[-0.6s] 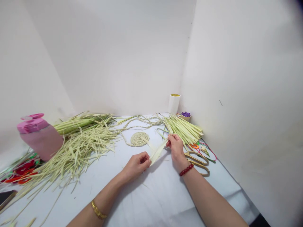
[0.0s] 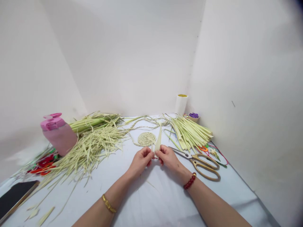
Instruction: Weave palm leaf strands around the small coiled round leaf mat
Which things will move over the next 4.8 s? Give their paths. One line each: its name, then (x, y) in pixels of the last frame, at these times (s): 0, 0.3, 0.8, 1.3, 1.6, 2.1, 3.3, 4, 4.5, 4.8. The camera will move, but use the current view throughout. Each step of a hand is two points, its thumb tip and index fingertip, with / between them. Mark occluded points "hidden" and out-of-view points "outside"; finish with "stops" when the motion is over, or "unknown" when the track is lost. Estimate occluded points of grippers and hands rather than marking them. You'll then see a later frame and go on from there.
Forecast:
pale green palm leaf strip: (159, 141) (160, 142) (156, 141) (158, 142) (158, 143) (158, 144) (164, 152) (166, 151) (158, 143) (156, 141)
left hand: (155, 153)/(152, 157) (155, 152)/(151, 156) (156, 155)/(152, 157) (157, 155)/(150, 158) (156, 154)/(151, 159) (156, 157)/(152, 160) (159, 160)/(156, 166) (158, 159)/(155, 165) (154, 153)/(152, 158) (155, 155)/(152, 159)
right hand: (155, 152)/(157, 156) (156, 151)/(159, 155) (156, 153)/(160, 157) (157, 155)/(157, 157) (157, 155)/(157, 158) (156, 158)/(154, 159) (167, 145)/(168, 146) (176, 136)/(177, 137) (155, 154)/(157, 156) (157, 156)/(159, 157)

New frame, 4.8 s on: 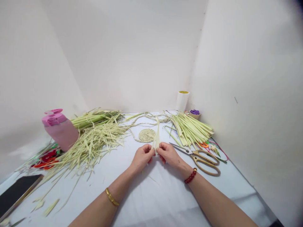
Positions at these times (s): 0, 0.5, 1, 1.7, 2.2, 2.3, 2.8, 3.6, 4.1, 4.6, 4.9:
pale green palm leaf strip: (157, 137) (157, 139) (156, 141) (155, 142) (158, 138) (158, 138) (160, 140) (164, 145) (166, 147) (157, 139) (158, 138)
left hand: (156, 150)/(153, 155) (157, 152)/(153, 155) (158, 155)/(154, 158) (157, 156)/(155, 159) (159, 150)/(155, 154) (158, 150)/(155, 154) (158, 151)/(155, 157) (161, 155)/(157, 160) (162, 156)/(158, 161) (158, 149)/(155, 153) (157, 149)/(154, 153)
right hand: (158, 151)/(160, 153) (158, 153)/(160, 155) (158, 157)/(159, 158) (157, 157)/(157, 158) (158, 152)/(156, 151) (158, 151)/(157, 150) (158, 151)/(158, 151) (170, 140)/(171, 141) (177, 134)/(178, 134) (160, 143)/(160, 145) (157, 150)/(158, 152)

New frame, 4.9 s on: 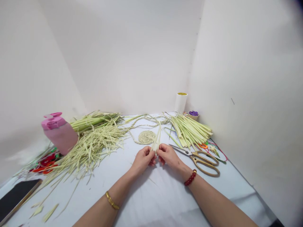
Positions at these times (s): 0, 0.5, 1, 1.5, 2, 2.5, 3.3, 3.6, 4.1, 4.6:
pale green palm leaf strip: (157, 140) (155, 142) (155, 142) (155, 143) (156, 141) (157, 142) (160, 143) (159, 142) (161, 146) (164, 148)
left hand: (157, 151)/(154, 155) (156, 153)/(153, 157) (156, 154)/(155, 157) (159, 157)/(159, 157) (157, 154)/(156, 156) (156, 153)/(153, 157) (156, 153)/(154, 159) (156, 154)/(155, 159) (158, 155)/(156, 161) (158, 157)/(156, 162)
right hand: (157, 152)/(158, 154) (159, 154)/(160, 156) (157, 154)/(160, 157) (156, 158)/(156, 160) (157, 157)/(155, 155) (157, 154)/(157, 154) (158, 155)/(155, 154) (159, 153)/(157, 151) (168, 143)/(169, 143) (175, 136)/(176, 136)

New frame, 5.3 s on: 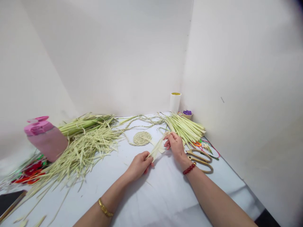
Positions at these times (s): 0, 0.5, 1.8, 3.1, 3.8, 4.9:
pale green palm leaf strip: (158, 148) (148, 141) (148, 143) (147, 143) (150, 143) (151, 146)
left hand: (153, 158)/(151, 164) (151, 153)/(149, 155) (153, 156)/(151, 158) (152, 155)/(151, 154) (152, 155)/(148, 157) (153, 157)/(151, 160)
right hand: (168, 135)/(166, 136) (152, 155)/(152, 156) (153, 158)/(154, 159) (152, 155)/(153, 156) (151, 155)/(153, 156) (156, 152)/(156, 151)

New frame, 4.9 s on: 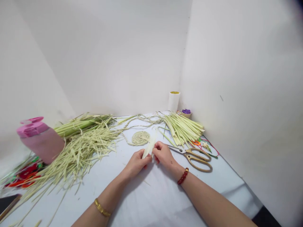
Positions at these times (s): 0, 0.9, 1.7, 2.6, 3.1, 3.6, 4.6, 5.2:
pale green palm leaf strip: (151, 145) (149, 146) (155, 147) (160, 149) (162, 155) (158, 164) (144, 157) (145, 159)
left hand: (153, 156)/(150, 159) (154, 155)/(151, 156) (155, 160)/(152, 159) (155, 165)/(153, 164) (144, 146)/(150, 155) (149, 150)/(150, 150) (132, 141)/(132, 146) (136, 141)/(139, 142)
right hand: (155, 151)/(156, 150) (153, 150)/(154, 149) (161, 143)/(162, 142) (171, 136)/(171, 135) (166, 138)/(168, 138) (150, 149)/(154, 152) (148, 157)/(149, 163) (145, 160)/(149, 163)

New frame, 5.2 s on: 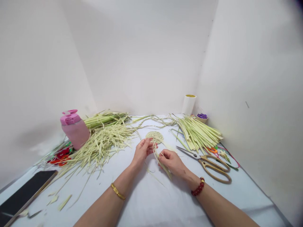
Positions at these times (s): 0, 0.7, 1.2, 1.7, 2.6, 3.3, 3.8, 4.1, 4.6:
pale green palm leaf strip: (159, 158) (165, 161) (167, 165) (171, 171) (171, 169) (163, 163) (165, 170) (168, 166) (169, 158)
left hand: (151, 139)/(153, 141) (155, 143)/(155, 147) (162, 149)/(162, 154) (164, 150)/(162, 154) (159, 146)/(158, 149) (158, 144)/(157, 146) (163, 147)/(164, 151) (154, 140)/(155, 144) (166, 149)/(172, 154)
right hand: (159, 158)/(162, 162) (161, 154)/(164, 160) (164, 148)/(163, 148) (165, 151)/(167, 154) (169, 147)/(169, 150) (166, 149)/(163, 147) (162, 153)/(163, 160) (168, 146)/(165, 148) (171, 147)/(166, 147)

